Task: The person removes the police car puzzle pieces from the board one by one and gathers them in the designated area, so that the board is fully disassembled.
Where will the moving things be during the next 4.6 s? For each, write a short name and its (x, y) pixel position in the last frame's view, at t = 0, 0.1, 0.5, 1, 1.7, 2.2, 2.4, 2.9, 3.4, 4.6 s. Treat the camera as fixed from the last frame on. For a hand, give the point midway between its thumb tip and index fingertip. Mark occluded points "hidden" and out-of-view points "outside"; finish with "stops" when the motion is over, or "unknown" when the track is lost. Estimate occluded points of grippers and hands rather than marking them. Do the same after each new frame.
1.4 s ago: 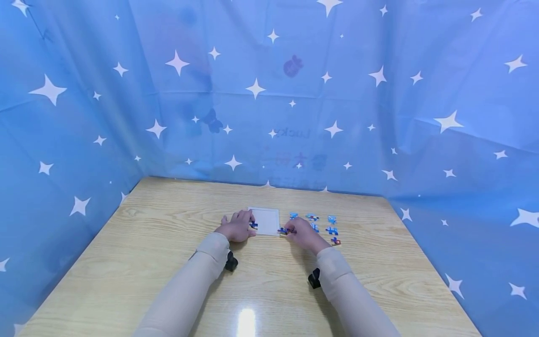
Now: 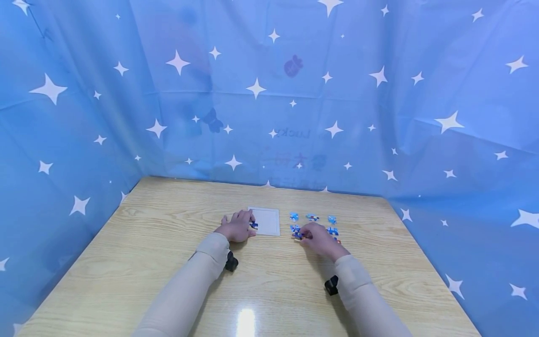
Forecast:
dark blue jigsaw puzzle piece: (299, 236) (300, 235) (307, 238) (314, 240) stops
right hand: (307, 238) (308, 238) (315, 240) (321, 242) (325, 243) (317, 237) (306, 232) (302, 231) (295, 225) (259, 228)

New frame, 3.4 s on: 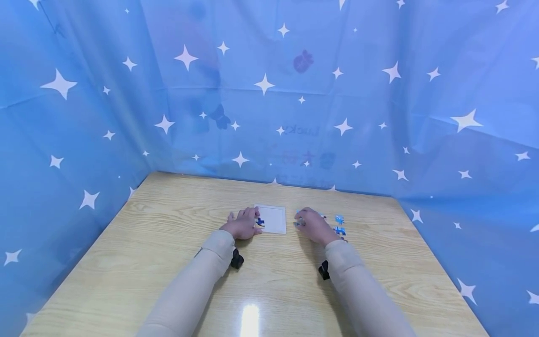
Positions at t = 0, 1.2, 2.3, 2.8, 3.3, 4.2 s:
dark blue jigsaw puzzle piece: (260, 223) (262, 224) (280, 223) (293, 224) (299, 226) (304, 238)
right hand: (301, 224) (266, 226) (286, 224) (298, 225) (303, 227) (308, 239)

